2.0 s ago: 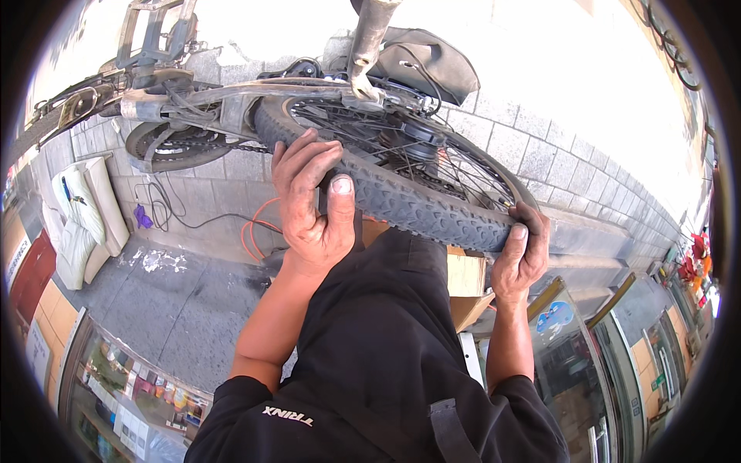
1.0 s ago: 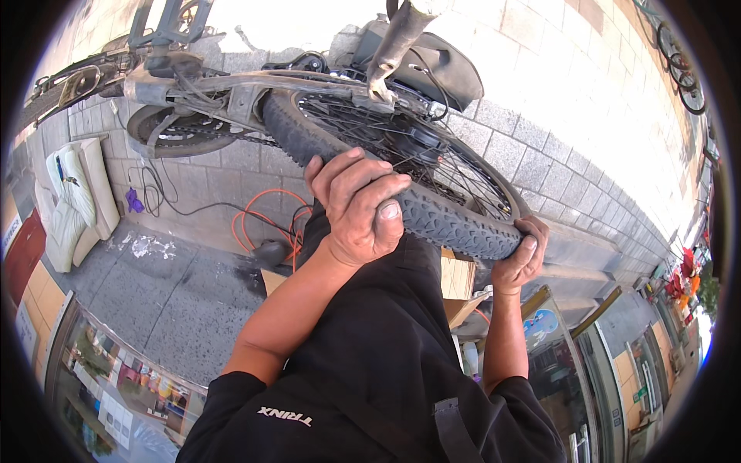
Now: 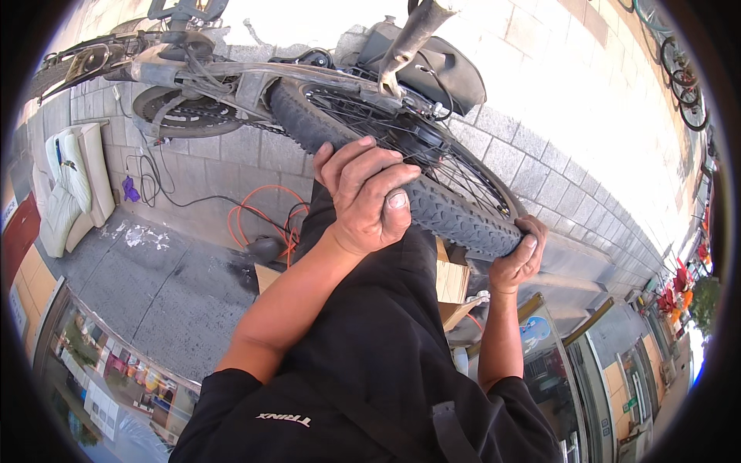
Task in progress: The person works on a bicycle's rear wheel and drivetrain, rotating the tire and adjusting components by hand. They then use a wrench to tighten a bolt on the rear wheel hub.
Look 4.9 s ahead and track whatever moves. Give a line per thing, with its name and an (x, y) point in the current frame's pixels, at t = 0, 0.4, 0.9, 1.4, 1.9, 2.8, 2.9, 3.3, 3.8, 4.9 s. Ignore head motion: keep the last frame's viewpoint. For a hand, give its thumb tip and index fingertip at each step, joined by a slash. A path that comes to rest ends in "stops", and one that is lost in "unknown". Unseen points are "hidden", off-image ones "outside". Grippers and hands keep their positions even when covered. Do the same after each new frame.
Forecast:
bicycle rear wheel with black knobby tire: (417, 171) (405, 167) (406, 167) (414, 170) (413, 174) (430, 180) (436, 179) (439, 183) (430, 178) (424, 141)
left hand: (403, 192)/(412, 174) (411, 193)/(420, 174) (410, 194)/(418, 173) (405, 191)/(415, 172) (400, 189)/(409, 167) (400, 195)/(402, 164) (403, 197)/(406, 166) (408, 200)/(409, 168) (418, 174)/(426, 155) (399, 153)/(405, 154)
right hand: (531, 237)/(519, 221) (535, 239)/(522, 223) (537, 239)/(522, 223) (535, 237)/(521, 221) (531, 233)/(519, 218) (526, 228)/(516, 216) (526, 228)/(516, 216) (522, 225)/(513, 212) (526, 207)/(516, 192) (538, 204)/(530, 189)

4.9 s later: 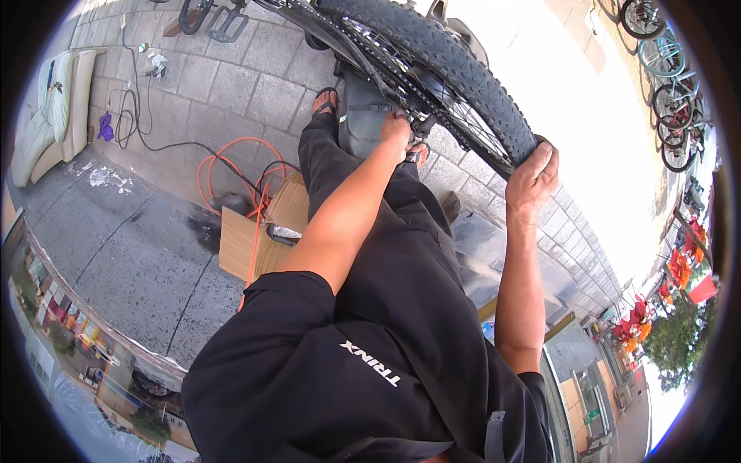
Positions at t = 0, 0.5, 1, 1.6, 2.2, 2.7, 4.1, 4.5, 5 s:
bicycle rear wheel with black knobby tire: (446, 79) (440, 75) (437, 70) (435, 70) (437, 66) (436, 71) (455, 83) (453, 82) (422, 81)
left hand: (400, 111)/(405, 116) (396, 114)/(400, 119) (401, 113)/(406, 123) (399, 113)/(405, 124) (401, 110)/(403, 119) (396, 110)/(399, 121) (369, 129)/(377, 122) (359, 143)/(371, 138) (374, 147)/(379, 138)
right hand: (546, 146)/(535, 140) (542, 143)/(531, 138) (541, 138)/(531, 134) (542, 138)/(532, 134) (541, 139)/(531, 134) (537, 139)/(527, 136) (512, 148)/(514, 137) (513, 149)/(513, 137) (526, 155)/(519, 148)

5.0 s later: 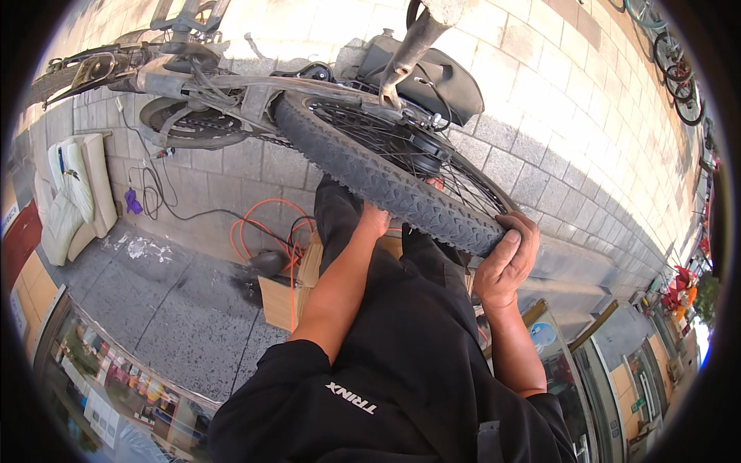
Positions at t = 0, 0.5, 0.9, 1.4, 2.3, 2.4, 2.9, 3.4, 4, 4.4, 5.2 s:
bicycle rear wheel with black knobby tire: (396, 171) (389, 174) (393, 173) (392, 175) (399, 171) (398, 171) (399, 172) (400, 171) (414, 177) (429, 178) (429, 178)
left hand: (385, 197)/(389, 185) (397, 201)/(399, 191) (400, 198)/(403, 191) (401, 190)/(406, 188) (403, 189)/(406, 189) (405, 188)/(406, 188) (406, 189)/(405, 188) (402, 190)/(403, 190) (412, 194)/(412, 183) stops
right hand: (511, 231)/(506, 220) (520, 237)/(512, 224) (523, 239)/(514, 227) (528, 244)/(516, 229) (534, 242)/(523, 228) (533, 241)/(522, 227) (532, 243)/(519, 229) (530, 242)/(522, 227) (520, 262)/(542, 235) (509, 285)/(513, 281) (505, 287)/(508, 283)

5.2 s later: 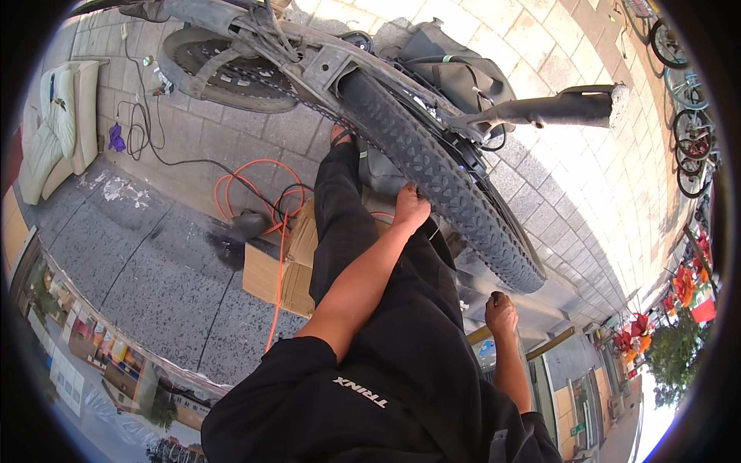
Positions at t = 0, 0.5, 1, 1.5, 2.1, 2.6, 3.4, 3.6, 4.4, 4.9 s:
bicycle rear wheel with black knobby tire: (442, 178) (441, 176) (445, 175) (445, 175) (445, 178) (447, 172) (457, 171) (461, 165) (465, 150) (462, 167)
left hand: (427, 196)/(430, 182) (424, 193)/(426, 178) (425, 194)/(429, 178) (424, 193)/(426, 177) (431, 193)/(431, 180) (426, 192)/(429, 181) (428, 179)/(428, 172) stops
right hand: (493, 298)/(496, 295) (541, 295)/(570, 265) (530, 303)/(535, 300) (500, 310)/(500, 309) (497, 310)/(498, 310) (495, 308)/(496, 307) (495, 257)/(536, 225) (516, 266)/(547, 246) (549, 278)/(550, 270) (553, 282)/(560, 271)

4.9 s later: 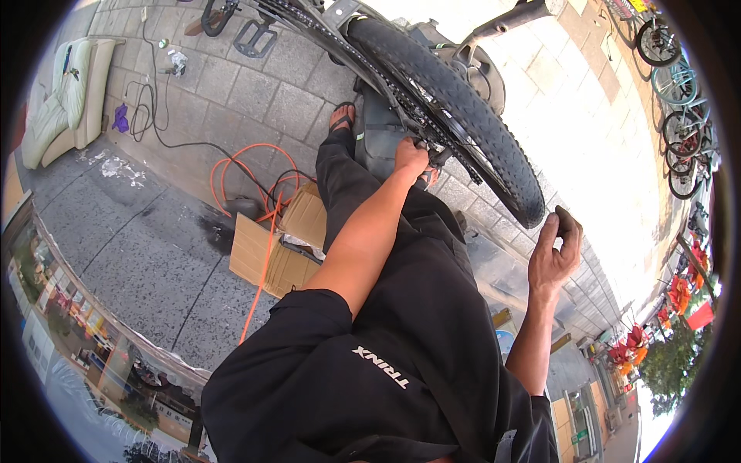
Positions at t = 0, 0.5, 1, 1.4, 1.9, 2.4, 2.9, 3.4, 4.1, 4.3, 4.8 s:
bicycle rear wheel with black knobby tire: (454, 111) (456, 111) (460, 113) (467, 109) (482, 97) (500, 88) (450, 124) (453, 124) (440, 103) (454, 111) (471, 115)
left hand: (421, 146)/(421, 142) (423, 146)/(422, 144) (429, 147)/(428, 144) (442, 141)/(437, 138) (448, 136)/(447, 134) (444, 135)/(443, 131) (437, 134)/(435, 131) (426, 138)/(425, 138) (415, 150)/(416, 152) (406, 154)/(406, 155) (389, 169)/(396, 153)
right hand: (552, 219)/(558, 210) (506, 197)/(543, 166) (527, 210)/(553, 189) (538, 201)/(565, 184) (565, 194)/(592, 180) (566, 226)/(570, 223) (519, 170)/(555, 139) (511, 166)/(540, 143) (485, 183)/(521, 152) (479, 184)/(518, 152) (474, 183)/(514, 152)

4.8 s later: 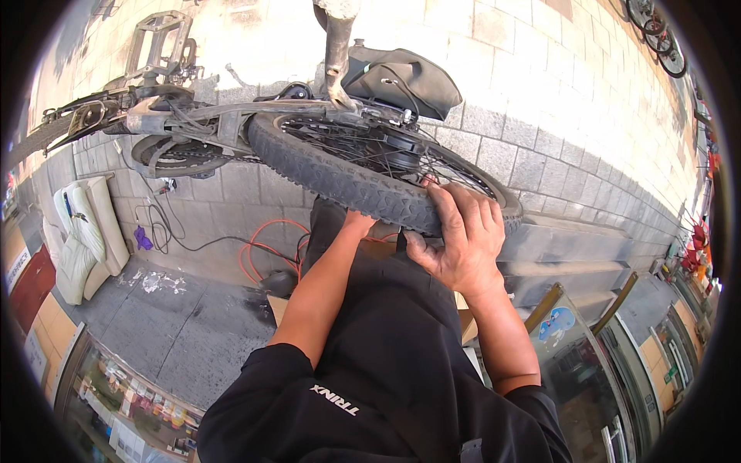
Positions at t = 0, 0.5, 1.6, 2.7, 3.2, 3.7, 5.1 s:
bicycle rear wheel with black knobby tire: (376, 168) (377, 170) (352, 172) (357, 165) stops
left hand: (379, 208)/(380, 189) (374, 199)/(376, 185) (384, 188)/(384, 186) (392, 183)/(388, 183) (392, 183)/(392, 183) (387, 184)/(393, 185) (392, 180)/(393, 184)
right hand: (414, 231)/(436, 184) (413, 232)/(436, 185) (424, 224)/(449, 179) (432, 215)/(456, 171) stops

